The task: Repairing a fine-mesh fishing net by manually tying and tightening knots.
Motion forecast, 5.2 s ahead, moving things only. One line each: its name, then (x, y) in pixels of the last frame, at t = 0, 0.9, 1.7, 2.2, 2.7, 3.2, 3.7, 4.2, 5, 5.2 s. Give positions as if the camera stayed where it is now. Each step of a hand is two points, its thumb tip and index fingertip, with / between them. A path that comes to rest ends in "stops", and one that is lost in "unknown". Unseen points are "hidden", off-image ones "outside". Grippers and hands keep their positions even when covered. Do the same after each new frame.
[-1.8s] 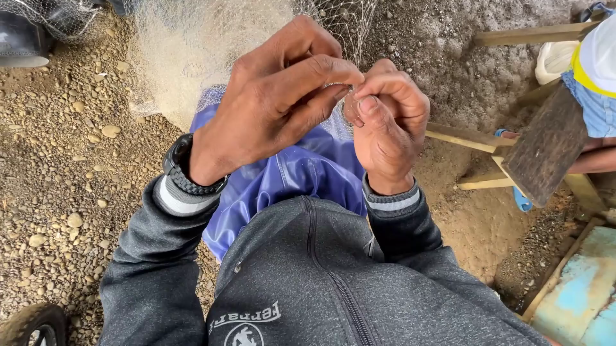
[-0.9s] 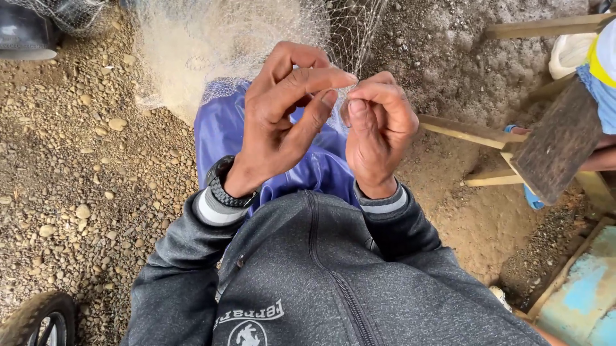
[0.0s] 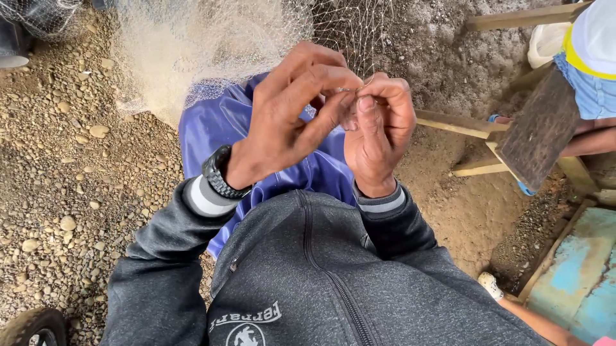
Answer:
white fine-mesh fishing net: (221, 50) (224, 44) (221, 32) (236, 37) (268, 43) (272, 42) (273, 47) (271, 48) (276, 55) (275, 54)
left hand: (346, 91)/(357, 81) (355, 88)/(341, 66) (347, 60)/(376, 72) (377, 70)/(410, 80) (411, 100)/(440, 85) (426, 107)/(457, 90) (439, 95)/(434, 92) (438, 91)/(420, 101) (417, 133)/(413, 128) (412, 132)/(410, 127)
right hand: (366, 102)/(363, 100) (364, 106)/(359, 102) (369, 106)/(368, 103) (396, 112)/(392, 110) (430, 110)/(423, 109) (439, 111)/(435, 104) (434, 116)/(432, 116) (429, 119)/(429, 119) (405, 144)/(403, 142) (402, 145)/(401, 140)

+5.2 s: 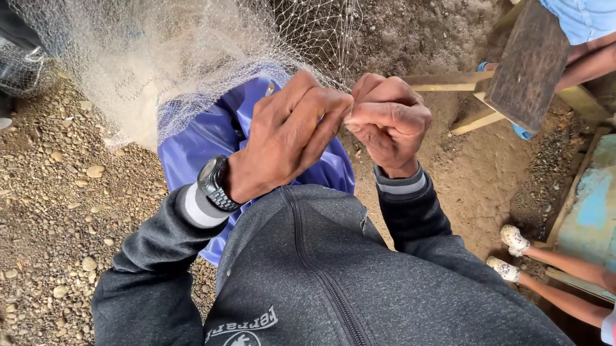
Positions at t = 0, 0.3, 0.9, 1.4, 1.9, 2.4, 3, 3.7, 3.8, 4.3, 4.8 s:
white fine-mesh fishing net: (183, 62) (166, 61) (143, 65) (146, 64) (138, 68) (144, 65) (145, 65) (129, 70) (124, 71) (137, 68) (107, 71)
left hand: (344, 108)/(343, 103) (306, 87)/(311, 89) (326, 90)/(320, 82) (310, 95)/(308, 94) (303, 108)/(301, 106) (304, 109)/(301, 109) (284, 107)/(279, 113) (261, 90)/(255, 97) (260, 96)/(254, 98) (272, 100)/(270, 103) (229, 91)/(225, 93)
right hand: (346, 122)/(344, 117) (353, 102)/(347, 100) (355, 92)/(350, 91) (329, 111)/(332, 104) (315, 113)/(322, 122) (312, 112)/(321, 120) (305, 97)/(302, 89) (339, 70)/(308, 85) (297, 101)/(286, 80) (317, 60)/(299, 77) (274, 103)/(263, 89)

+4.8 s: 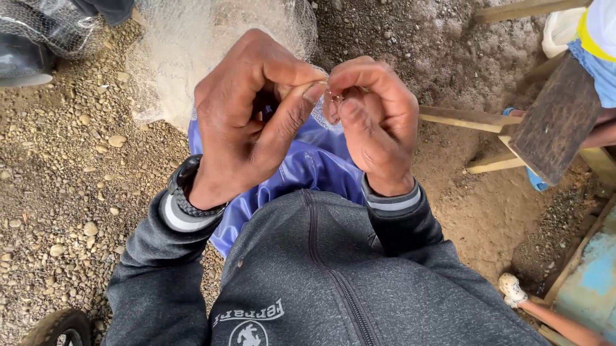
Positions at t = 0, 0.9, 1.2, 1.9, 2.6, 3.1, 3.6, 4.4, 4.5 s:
white fine-mesh fishing net: (212, 46) (209, 40) (210, 46) (209, 60) (205, 63) (192, 55) (186, 57) (194, 70) (188, 70)
small slender net-mending knife: hidden hidden hidden (240, 74) (233, 94) (218, 83) (203, 73) (213, 83) (214, 84)
left hand: (319, 84)/(314, 85) (307, 98)/(304, 96) (334, 113)/(342, 89) (324, 99)/(320, 96) (317, 111)/(315, 109) (237, 97)/(230, 108) (261, 135)/(251, 102) (274, 136)/(270, 127) (275, 127)/(276, 120)
right hand: (346, 104)/(334, 89) (337, 98)/(329, 101) (351, 106)/(350, 100) (339, 110)/(341, 109) (331, 124)/(329, 122) (302, 115)/(291, 94) (288, 130)/(284, 133) (286, 143)/(289, 139) (295, 135)/(299, 126)

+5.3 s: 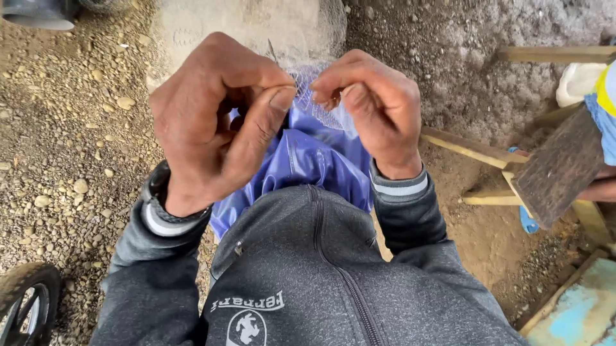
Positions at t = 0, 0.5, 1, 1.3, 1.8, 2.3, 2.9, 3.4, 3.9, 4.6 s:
white fine-mesh fishing net: (260, 40) (233, 36) (230, 39) (239, 42) (238, 45) (240, 36) (224, 41) (242, 43) (233, 43) (219, 34)
small slender net-mending knife: (273, 54) (275, 50) (277, 47) (276, 51) (276, 58) (253, 44) (277, 44) (282, 56) (272, 63) (236, 36)
left hand: (285, 82)/(275, 92) (266, 82)/(264, 93) (332, 110)/(318, 99) (334, 96)/(328, 99) (333, 107)/(329, 109) (289, 82)/(282, 95) (335, 122)/(337, 82) (341, 107)/(337, 97) (334, 108)/(329, 107) (293, 100)/(282, 86)
right hand: (349, 92)/(316, 88) (297, 100)/(298, 96) (341, 98)/(338, 99) (350, 111)/(347, 108) (345, 121)/(344, 121) (336, 107)/(326, 86) (342, 100)/(341, 100) (352, 122)/(354, 115) (346, 123)/(343, 122) (335, 97)/(331, 100)

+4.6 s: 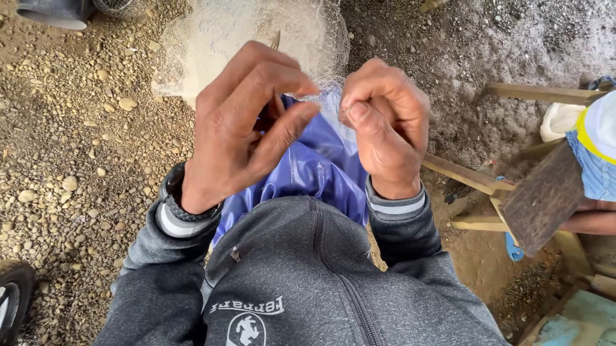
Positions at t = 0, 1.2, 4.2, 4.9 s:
white fine-mesh fishing net: (258, 38) (261, 50) (303, 112) (301, 113)
small slender net-mending knife: (275, 41) (291, 63) hidden hidden
left hand: (320, 104)/(310, 91) (343, 115)/(342, 115) outside/(272, 13) (322, 14)/(301, 49)
right hand: (355, 106)/(350, 109) (351, 135)/(347, 129) (440, 120)/(416, 76) (347, 86)/(341, 67)

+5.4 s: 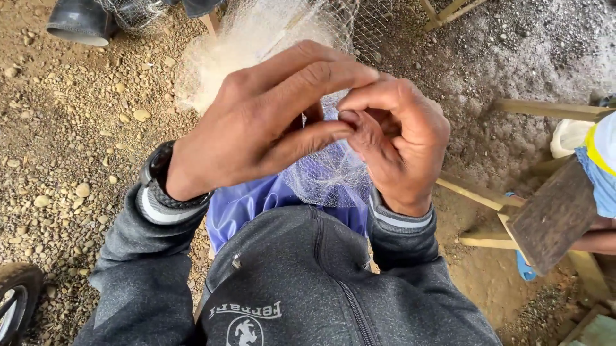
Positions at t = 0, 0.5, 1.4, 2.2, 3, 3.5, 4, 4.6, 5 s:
white fine-mesh fishing net: (279, 43) (302, 46) (296, 60) (285, 67) (299, 61) (292, 59) (288, 68) (286, 70) (292, 68)
left hand: (351, 136)/(362, 68) (351, 102)/(346, 101) (353, 110)/(351, 111) (348, 121)/(344, 121) (322, 102)/(319, 93) (355, 117)/(351, 112) (346, 123)/(340, 123) (342, 122)/(340, 122) (322, 109)/(315, 113)
right hand: (346, 115)/(345, 109) (362, 103)/(360, 104) (368, 123)/(366, 124) (348, 130)/(352, 135) (363, 111)/(359, 108) (370, 123)/(364, 121) (360, 139)/(357, 137) (350, 134)/(349, 135) (349, 126)/(346, 124)

